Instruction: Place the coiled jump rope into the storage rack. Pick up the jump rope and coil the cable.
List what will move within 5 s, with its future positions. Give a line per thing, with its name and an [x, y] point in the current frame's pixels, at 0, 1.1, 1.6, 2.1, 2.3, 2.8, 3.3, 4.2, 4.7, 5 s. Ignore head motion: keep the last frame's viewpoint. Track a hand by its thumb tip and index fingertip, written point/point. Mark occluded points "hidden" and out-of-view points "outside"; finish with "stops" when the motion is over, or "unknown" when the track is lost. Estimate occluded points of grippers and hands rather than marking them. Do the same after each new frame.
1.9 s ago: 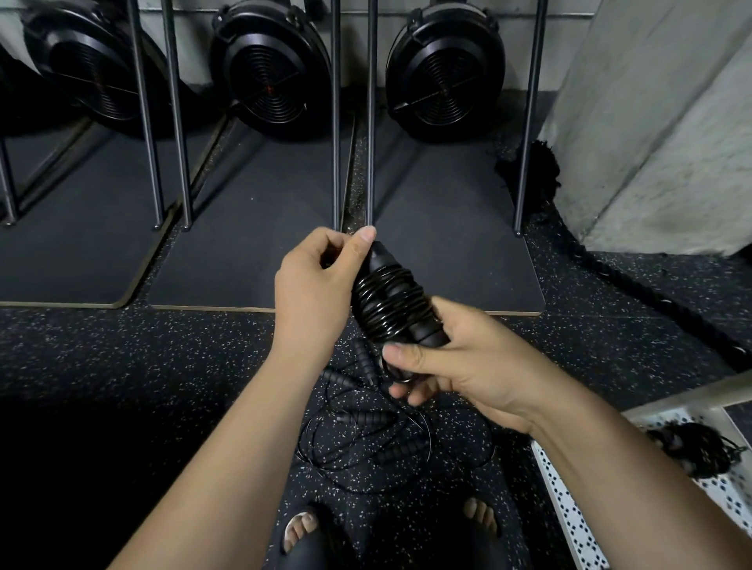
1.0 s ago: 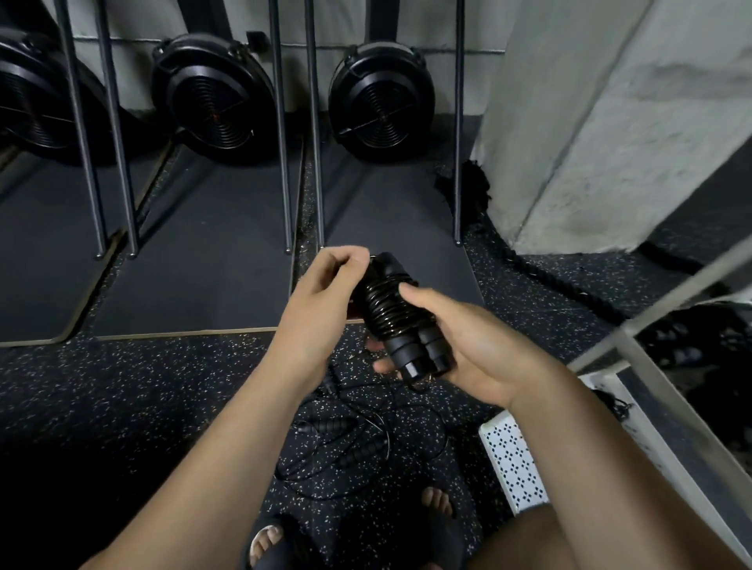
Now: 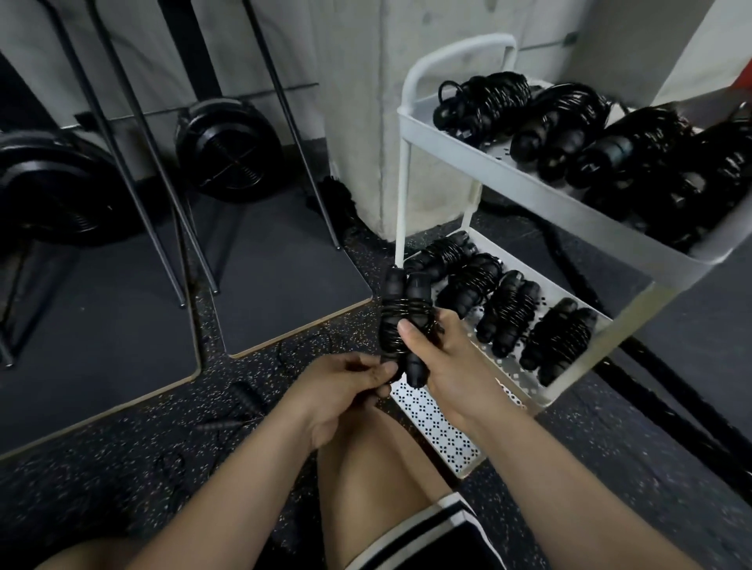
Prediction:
black jump rope: [407, 323] [406, 339] [410, 362] [444, 368] [454, 364] [456, 355] stops
black jump rope: [200, 470] [200, 470] [200, 470] [200, 470] [200, 470] [200, 470] [200, 470] [277, 430] [271, 402] [249, 352]
left hand: [396, 369]/[391, 368] [387, 351]/[359, 328] [387, 359]/[386, 361] [417, 367]/[419, 361] [426, 362]/[427, 361] [385, 373]/[388, 372] [299, 428]/[301, 425] [261, 446]/[265, 430] [266, 425]/[269, 420] [280, 420]/[282, 398]
right hand: [401, 326]/[414, 316] [401, 331]/[408, 333] [405, 371]/[409, 369] [437, 374]/[440, 378] [448, 362]/[456, 377] [454, 361]/[471, 373] [345, 382]/[343, 377] [310, 440]/[295, 429] [293, 414]/[293, 401] [256, 375]/[261, 361]

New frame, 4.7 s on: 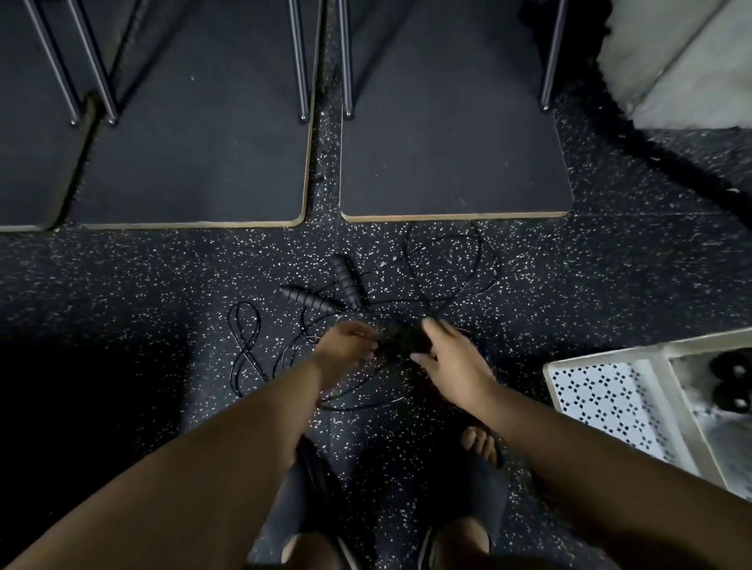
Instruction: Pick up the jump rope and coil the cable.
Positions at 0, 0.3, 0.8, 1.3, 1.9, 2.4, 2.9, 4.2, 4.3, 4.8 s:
black jump rope: [402, 342] [428, 271] hidden hidden [210, 131] [280, 84] hidden [263, 202] [252, 206] hidden
left hand: [370, 344]/[377, 340] [402, 367]/[415, 334] [364, 331]/[365, 332] [289, 289]/[312, 323] [146, 9]/[226, 85] [217, 56]/[246, 133] [420, 330]/[479, 339] [244, 78]/[231, 81] [242, 65]/[215, 79] [266, 65]/[228, 66]
right hand: [414, 354]/[420, 333] [402, 298]/[418, 274] unknown

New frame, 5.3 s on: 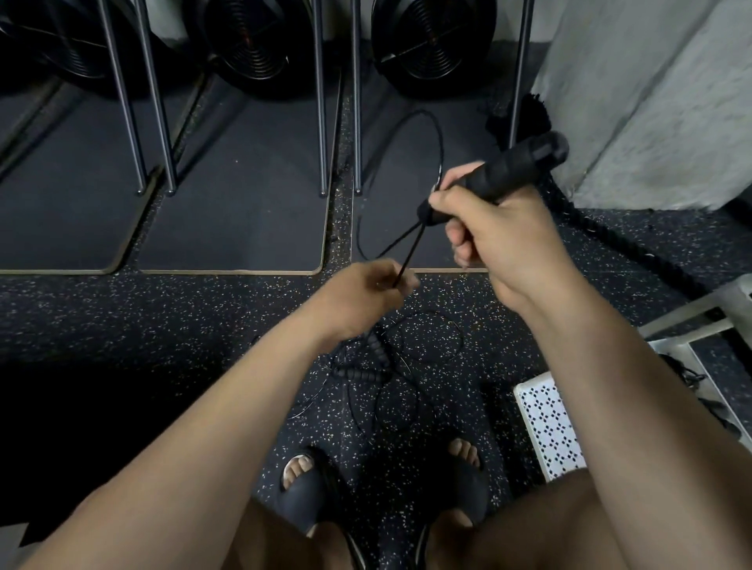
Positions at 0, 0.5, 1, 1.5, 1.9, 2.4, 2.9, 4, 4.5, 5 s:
black jump rope: [488, 182] [573, 143] [484, 200] [424, 235] [402, 234] [481, 181] [543, 156] [411, 234] [480, 186] [530, 163]
left hand: [400, 296]/[414, 288] [380, 322]/[390, 330] [391, 279]/[394, 292] [387, 227]/[394, 231] [371, 191]/[375, 197] [399, 295]/[407, 292] [381, 288]/[390, 297] [376, 202]/[369, 211] [380, 266]/[401, 264] [442, 291]/[434, 299]
right hand: [435, 198]/[441, 192] [506, 146]/[523, 147] [446, 222]/[442, 207] [391, 261]/[397, 262] [375, 264]/[400, 275] [427, 196]/[430, 197] [484, 161]/[483, 164] [368, 276]/[381, 274] [425, 203]/[430, 206] [468, 177]/[478, 183]

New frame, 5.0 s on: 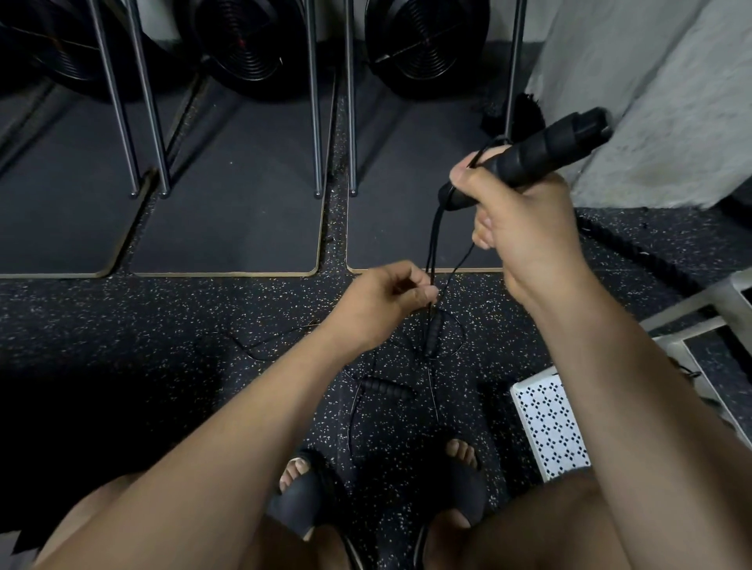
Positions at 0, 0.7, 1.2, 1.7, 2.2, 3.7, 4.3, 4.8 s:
black jump rope: [521, 162] [413, 234] [426, 211] [522, 158] [472, 201] [487, 180] [568, 158] [427, 241]
left hand: [435, 291]/[427, 299] [379, 205]/[379, 221] [362, 239]/[379, 229] [413, 289]/[418, 297] [395, 244]/[400, 260] [417, 256]/[412, 239] [413, 301]/[403, 293] [388, 235]/[379, 239]
right hand: [459, 177]/[469, 182] [378, 274]/[404, 279] [389, 231]/[401, 242] [452, 174]/[462, 180] [426, 221]/[428, 215] [420, 194]/[433, 196] [500, 148]/[510, 156] [383, 281]/[397, 275]

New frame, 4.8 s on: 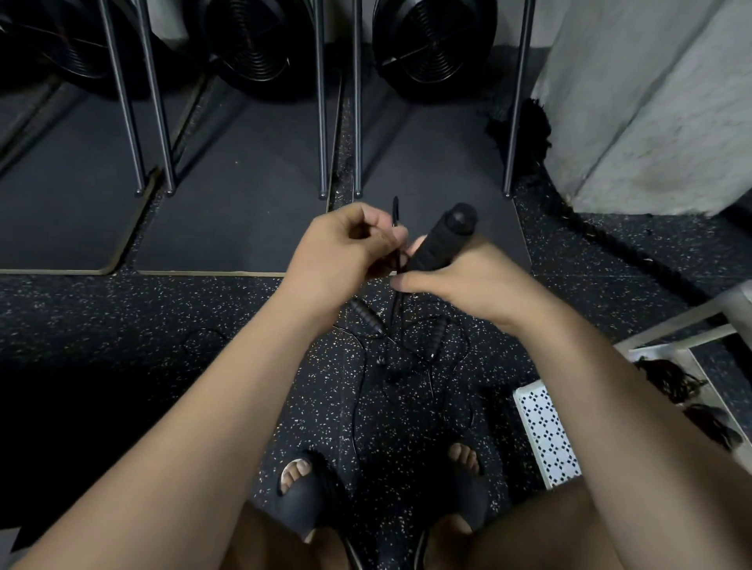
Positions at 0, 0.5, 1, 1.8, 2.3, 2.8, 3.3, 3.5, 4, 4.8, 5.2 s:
black jump rope: [437, 244] [433, 218] [554, 164] [433, 251] [426, 234] [457, 213] [459, 220] [413, 230] [395, 235] [393, 222] [379, 215]
left hand: [399, 238]/[389, 241] [373, 206]/[378, 209] [424, 293]/[420, 300] [398, 230]/[399, 229] [368, 198]/[373, 222] [419, 264]/[415, 232] [428, 267]/[404, 273] [405, 227]/[395, 250] [381, 196]/[384, 232] [381, 204]/[390, 227] [302, 155]/[310, 176]
right hand: [392, 284]/[406, 278] [389, 253]/[403, 256] [480, 172]/[495, 178] [401, 291]/[413, 288] [388, 268]/[388, 264] [425, 226]/[427, 223] [455, 199]/[460, 188] [435, 241]/[437, 195] [408, 212]/[410, 183] [387, 206]/[403, 183] [368, 263]/[373, 222]

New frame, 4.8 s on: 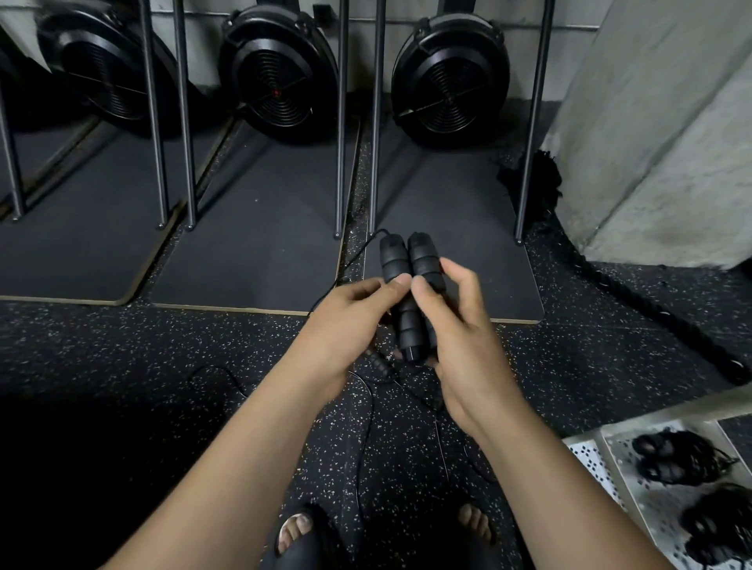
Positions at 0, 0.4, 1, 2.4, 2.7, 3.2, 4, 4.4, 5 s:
black jump rope: [415, 294] [403, 289] [447, 233] [428, 388] [485, 263] [434, 395] [483, 292] [427, 419] [463, 278]
left hand: [403, 275]/[412, 297] [330, 229]/[336, 247] [423, 286]/[431, 331] [410, 285]/[418, 308] [410, 273]/[428, 296] [426, 309]/[426, 299] [441, 319]/[437, 287] [446, 328]/[444, 308] [429, 297]/[430, 332]
right hand: [411, 281]/[426, 257] [391, 338]/[396, 293] [425, 300]/[442, 257] [477, 445]/[434, 406] [470, 330]/[463, 284] [469, 441]/[441, 405] [472, 338]/[489, 303] [470, 462]/[435, 414] [476, 354]/[447, 320]

